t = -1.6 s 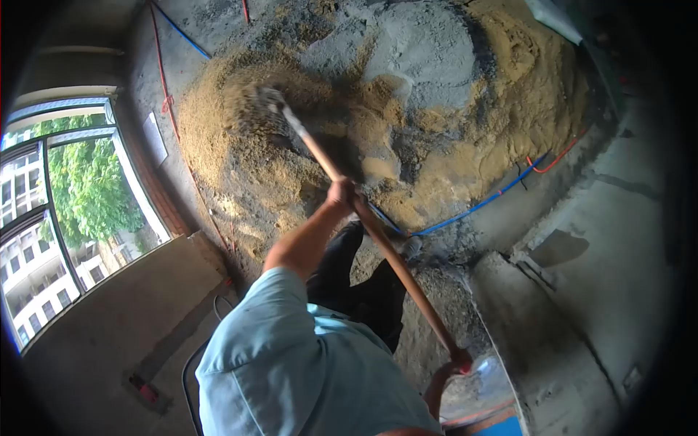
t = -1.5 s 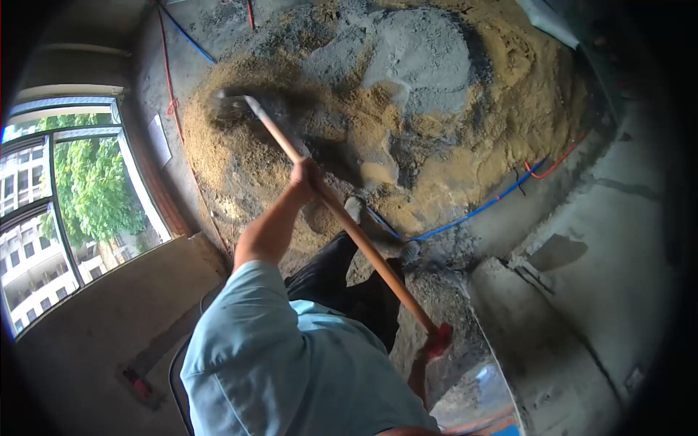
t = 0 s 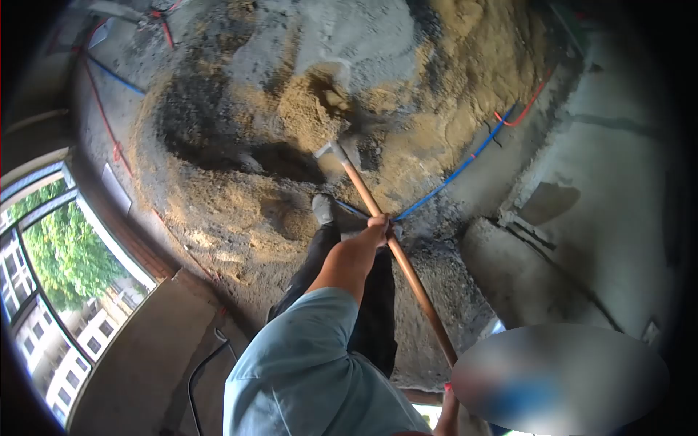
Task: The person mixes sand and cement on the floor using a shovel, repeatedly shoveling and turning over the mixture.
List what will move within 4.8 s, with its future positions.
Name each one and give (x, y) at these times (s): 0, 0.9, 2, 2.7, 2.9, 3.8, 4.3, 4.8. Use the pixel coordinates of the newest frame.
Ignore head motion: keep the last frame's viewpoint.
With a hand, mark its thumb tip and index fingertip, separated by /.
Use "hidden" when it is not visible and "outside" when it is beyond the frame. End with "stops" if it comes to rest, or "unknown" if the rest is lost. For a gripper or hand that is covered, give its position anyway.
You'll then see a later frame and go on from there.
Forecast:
wooden-handled shovel with red grip: (390, 239) (402, 225) (421, 194) (514, 236) (560, 180) (457, 222) (450, 279) (432, 293)
left hand: (390, 217)/(389, 219) (355, 147)/(352, 155) (405, 133)/(404, 135) (501, 178)/(496, 179) (544, 127)/(540, 129) (438, 166)/(436, 168) (454, 253)/(451, 256) (419, 266)/(418, 269)
right hand: (470, 374)/(469, 378) (531, 351)/(539, 335) (531, 416)/(540, 414) outside/(564, 429) unknown

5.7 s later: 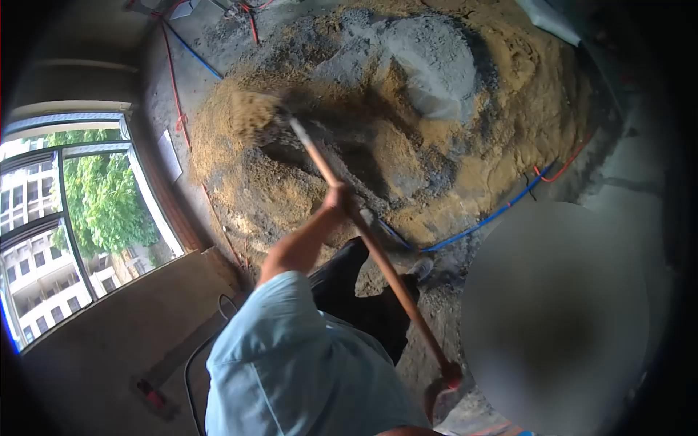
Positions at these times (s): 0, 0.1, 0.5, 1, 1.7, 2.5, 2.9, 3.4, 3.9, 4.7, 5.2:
wooden-handled shovel with red grip: (362, 229) (337, 222) (389, 230) (462, 337) (427, 270) (407, 240) (465, 329) (432, 284) (411, 280) (466, 341) outside
left hand: (348, 185)/(345, 189) (311, 163)/(310, 166) (382, 191)/(381, 195) (468, 334)/(466, 334) (431, 253)/(429, 254) (402, 203)/(399, 207) (468, 312)/(467, 315) (430, 261)/(429, 262) (407, 255)/(407, 258) (460, 266)/(458, 263) outside/(526, 422)
right hand: (455, 370)/(458, 366) (435, 353)/(447, 346) (471, 351)/(468, 350) outside (463, 393)/(463, 394) (475, 346)/(473, 347) (501, 435)/(496, 435) (483, 388)/(481, 393) (483, 381)/(481, 384) outside outside

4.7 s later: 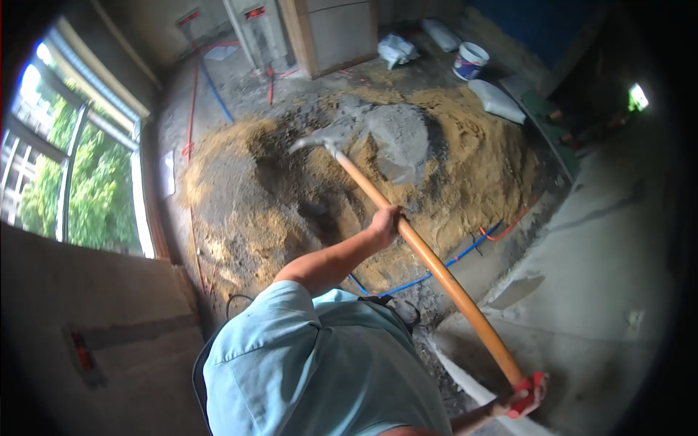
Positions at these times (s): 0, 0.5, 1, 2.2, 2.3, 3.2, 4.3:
wooden-handled shovel with red grip: (409, 233) (429, 264) (413, 261) (428, 313) (430, 317) hidden hidden
left hand: (400, 208)/(399, 210) (422, 178)/(436, 161) unknown
right hand: (527, 391)/(539, 383) (463, 337)/(478, 347) (447, 317)/(465, 325) unknown

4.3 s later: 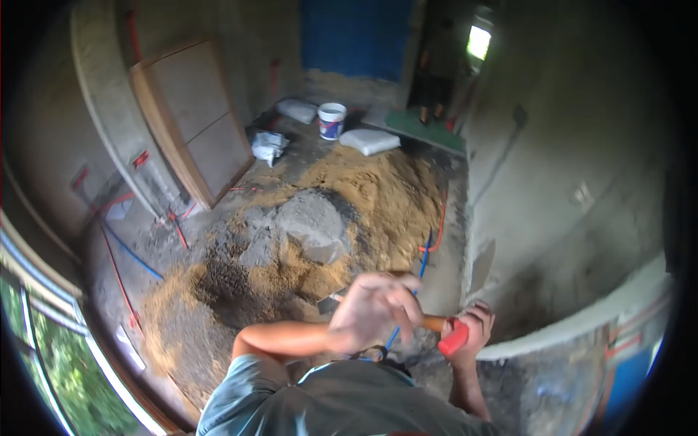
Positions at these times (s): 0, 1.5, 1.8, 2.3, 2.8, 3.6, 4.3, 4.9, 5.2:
wooden-handled shovel with red grip: hidden (460, 348) (457, 343) (411, 295) (433, 289) (398, 214) (409, 244) (409, 240) (390, 180)
left hand: (350, 344)/(392, 277) (346, 325)/(346, 309) (343, 322)/(346, 302) (373, 323)/(373, 303) (395, 288)/(395, 292) (388, 223)/(387, 224) (389, 248)/(389, 250) (386, 245)/(386, 246) (378, 184)/(378, 186)
right hand: (452, 322)/(464, 318) (474, 341)/(497, 332) (463, 337)/(475, 322) (456, 322)/(466, 316) (511, 285)/(518, 279) (490, 186)/(493, 187) (501, 235)/(503, 234) (526, 232)/(530, 229) (509, 157)/(511, 154)

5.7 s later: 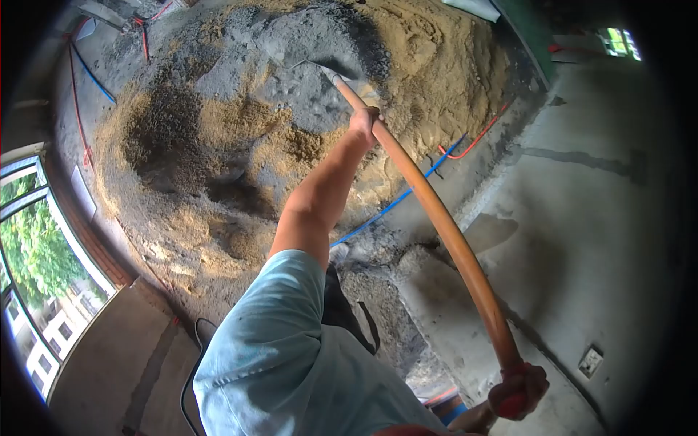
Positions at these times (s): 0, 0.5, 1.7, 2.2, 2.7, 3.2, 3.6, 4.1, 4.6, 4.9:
wooden-handled shovel with red grip: (399, 158) (411, 230) (370, 130) (381, 239) (412, 295) (349, 232) (292, 113) (337, 171) (394, 252) (382, 140)
left hand: (377, 109)/(375, 110) (390, 174)/(390, 175) (353, 96)/(353, 99) (365, 189)/(364, 189) (396, 234)/(393, 232) (331, 180)/(326, 182) (294, 62)/(294, 67) (323, 117)/(324, 119) (372, 183)/(369, 182) (351, 56)/(350, 60)
right hand: (520, 378)/(531, 375) (492, 399)/(498, 398) (544, 358)/(539, 363) (493, 401)/(493, 404) (485, 433)/(485, 433) (482, 397)/(481, 399) (461, 392)/(476, 390) (494, 398)/(504, 400) (506, 428)/(513, 424) (490, 401)/(499, 398)

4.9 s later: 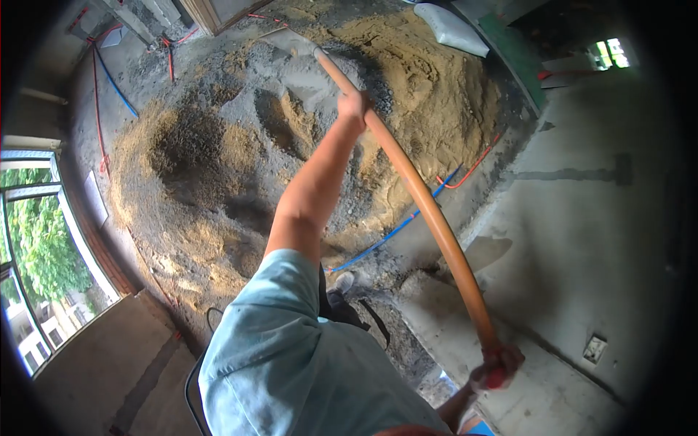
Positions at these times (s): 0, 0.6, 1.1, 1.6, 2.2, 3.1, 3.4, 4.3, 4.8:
wooden-handled shovel with red grip: (389, 145) (380, 209) (393, 301) (379, 308) (332, 273) (266, 254) (251, 272) (352, 280) (347, 263)
left hand: (365, 91)/(364, 94) (360, 168)/(361, 171) (388, 270)/(383, 269) (386, 300)/(385, 303) (332, 252)/(331, 254) (242, 216)/(242, 218) (217, 220)/(216, 221) (358, 268)/(355, 269) (349, 244)/(348, 246)
right hand: (497, 355)/(504, 352) (481, 363)/(486, 362) (439, 416)/(446, 412) (420, 432)/(418, 434) (400, 393)/(398, 394) (379, 344)/(383, 340) (363, 350)/(376, 339) (410, 423)/(413, 425) (411, 391)/(411, 392)

